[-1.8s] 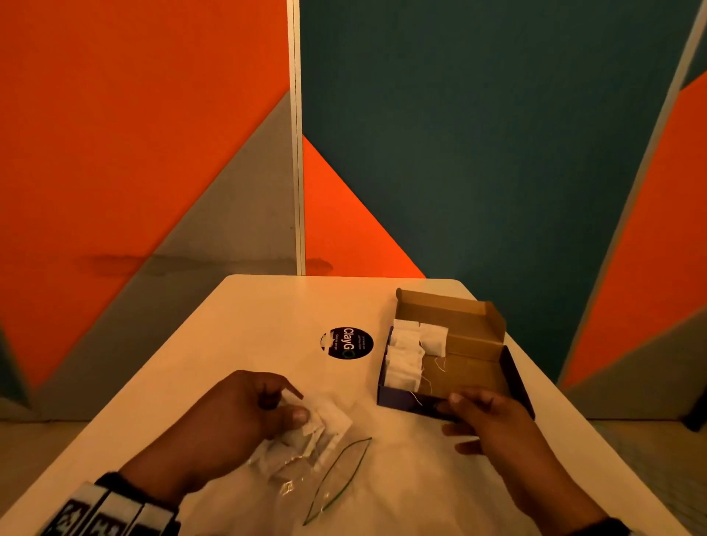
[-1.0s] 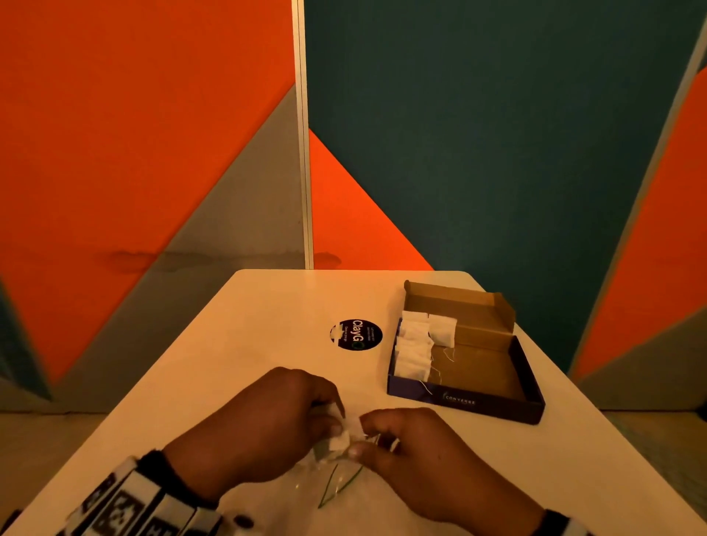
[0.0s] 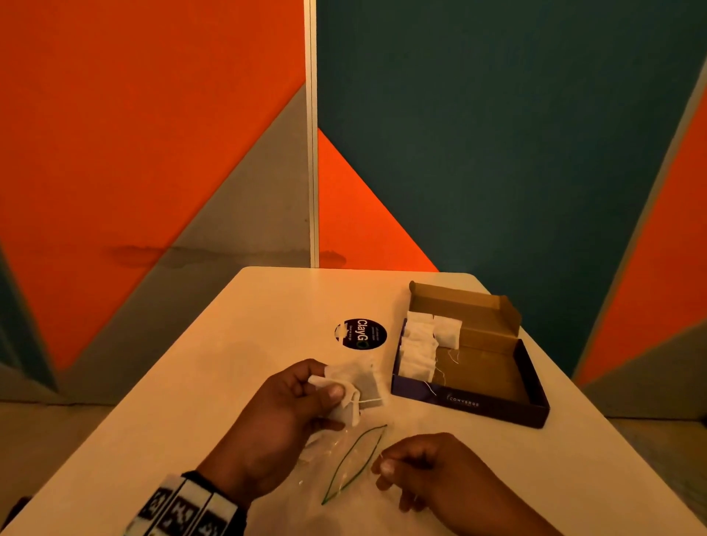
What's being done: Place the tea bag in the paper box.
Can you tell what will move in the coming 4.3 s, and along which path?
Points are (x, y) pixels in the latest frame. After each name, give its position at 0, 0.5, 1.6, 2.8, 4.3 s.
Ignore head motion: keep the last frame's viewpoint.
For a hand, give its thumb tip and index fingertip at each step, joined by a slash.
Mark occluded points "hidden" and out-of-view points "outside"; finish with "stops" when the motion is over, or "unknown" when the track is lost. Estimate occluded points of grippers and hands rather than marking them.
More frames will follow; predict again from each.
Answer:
bunch of white tea bags: (351, 392) (376, 423) (367, 414) (307, 404) (386, 409)
left hand: (341, 393)/(342, 387) (366, 416)/(363, 402) (350, 420)/(375, 385) (314, 382)/(309, 384) (379, 395)/(372, 388)
right hand: (377, 460)/(368, 469) (382, 421)/(368, 390) (389, 414)/(381, 419) (394, 431)/(385, 436) (396, 398)/(391, 391)

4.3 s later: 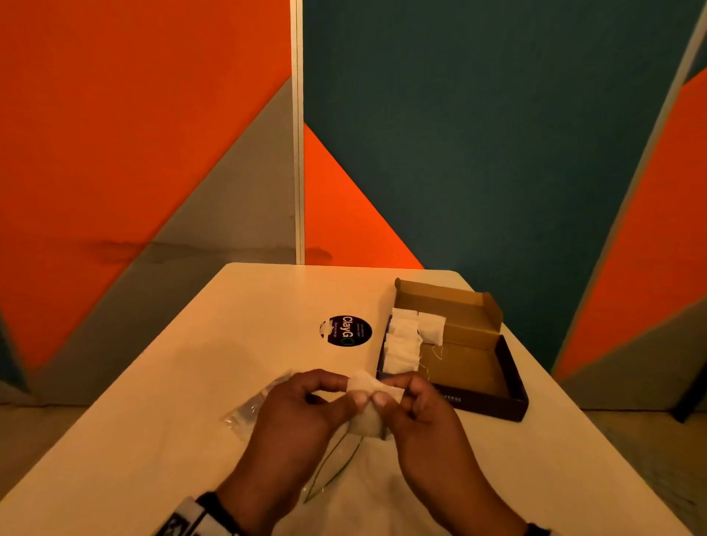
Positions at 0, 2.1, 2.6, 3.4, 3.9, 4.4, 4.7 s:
clear zip bag with green seal: (326, 462) (309, 386) (288, 396) (280, 442) (282, 440) (291, 435) (290, 435)
bunch of white tea bags: (370, 406) hidden (431, 335) stops
bunch of white tea bags: hidden hidden hidden hidden (286, 447) (327, 435) (332, 437)
left hand: (363, 392)/(356, 384) (319, 454)/(327, 443) (306, 441)/(326, 434) (232, 473)/(273, 399) (251, 457)/(272, 401) stops

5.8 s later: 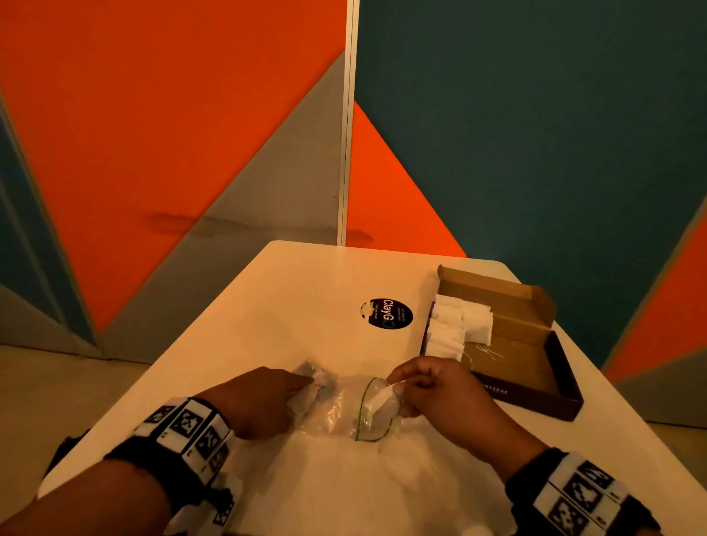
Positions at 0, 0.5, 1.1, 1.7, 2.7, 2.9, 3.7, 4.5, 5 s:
clear zip bag with green seal: (339, 404) (375, 420) stops
bunch of white tea bags: (381, 407) (403, 376) (393, 357) (401, 369) (402, 360) (404, 369) (391, 348) (377, 358) (382, 377)
left hand: (293, 421)/(311, 373) (362, 400)/(373, 338) (393, 375)/(390, 358) (326, 314)/(333, 313) (389, 362)/(405, 360) (387, 359)/(410, 364) (386, 333)/(402, 335) (378, 349)/(377, 346) (388, 364)/(393, 363)
right hand: (397, 386)/(388, 381) (420, 352)/(416, 345) (409, 328)/(405, 318) (413, 342)/(414, 325) (403, 366)/(419, 342) (409, 357)/(415, 346) (426, 370)/(414, 368) (452, 372)/(444, 360) (421, 373)/(411, 374)

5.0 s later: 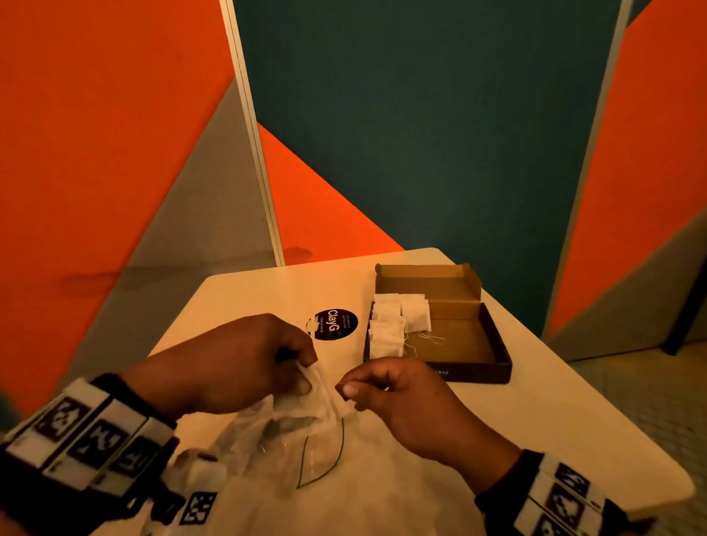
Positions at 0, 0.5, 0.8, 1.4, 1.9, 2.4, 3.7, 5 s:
bunch of white tea bags: (306, 398) (332, 407) (337, 430) (346, 398) (344, 396) (318, 387) (313, 378) (267, 366)
left hand: (311, 384)/(313, 381) (321, 402)/(348, 370) (330, 416)/(347, 409) (336, 387)/(345, 378) (327, 398)/(325, 379) (293, 385)/(296, 367) (289, 382)/(299, 362) (263, 339)/(281, 343)
right hand: (344, 383)/(334, 388) (352, 396)/(337, 403) (345, 427)/(336, 418) (361, 369)/(341, 336) (369, 369)/(347, 345) (385, 378)/(371, 386) (371, 347)/(368, 358) (379, 349)/(368, 347)

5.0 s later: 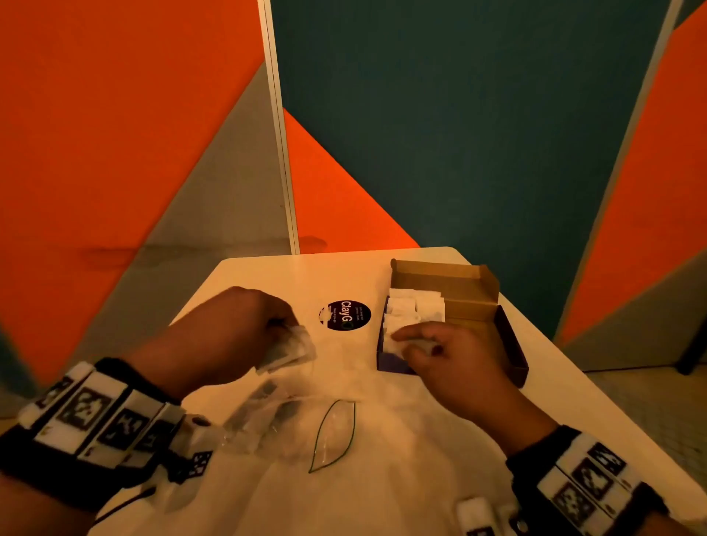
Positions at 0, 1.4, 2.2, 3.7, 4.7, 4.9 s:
bunch of white tea bags: (287, 349) (356, 386) (356, 400) (332, 410) (241, 336) (319, 356)
left hand: (284, 322)/(301, 328) (347, 369)/(343, 358) (344, 382)/(352, 363) (338, 379)/(344, 379) (269, 311)/(267, 314) (316, 331)/(318, 332)
right hand: (399, 342)/(388, 339) (363, 396)/(348, 402) (371, 376)/(352, 347) (374, 391)/(345, 406) (381, 353)/(371, 348) (317, 366)/(317, 353)

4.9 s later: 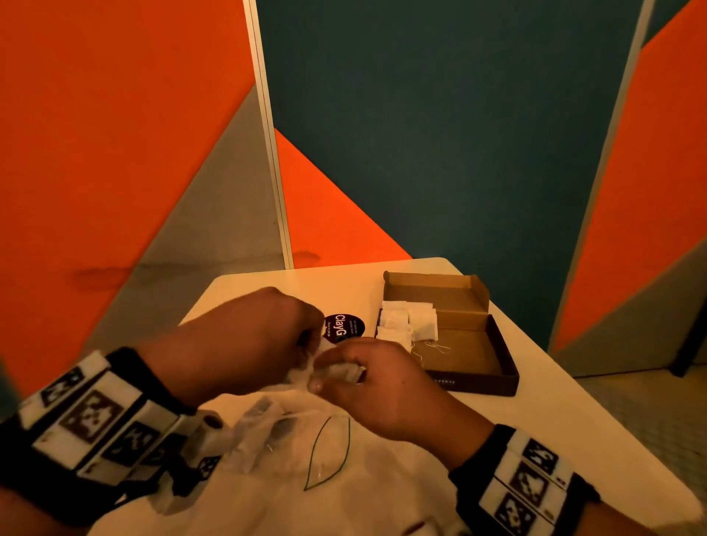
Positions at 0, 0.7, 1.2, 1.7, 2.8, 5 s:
bunch of white tea bags: (312, 372) (323, 392) (342, 405) (341, 401) (349, 387) (426, 332)
left hand: (307, 348)/(310, 349) (314, 378)/(311, 370) (334, 386)/(333, 380) (334, 380)/(334, 377) (326, 368)/(324, 363) unknown
right hand: (309, 382)/(310, 369) (339, 388)/(327, 391) (351, 393)/(330, 383) (343, 392)/(326, 356) (355, 375)/(352, 371) (426, 349)/(431, 312)

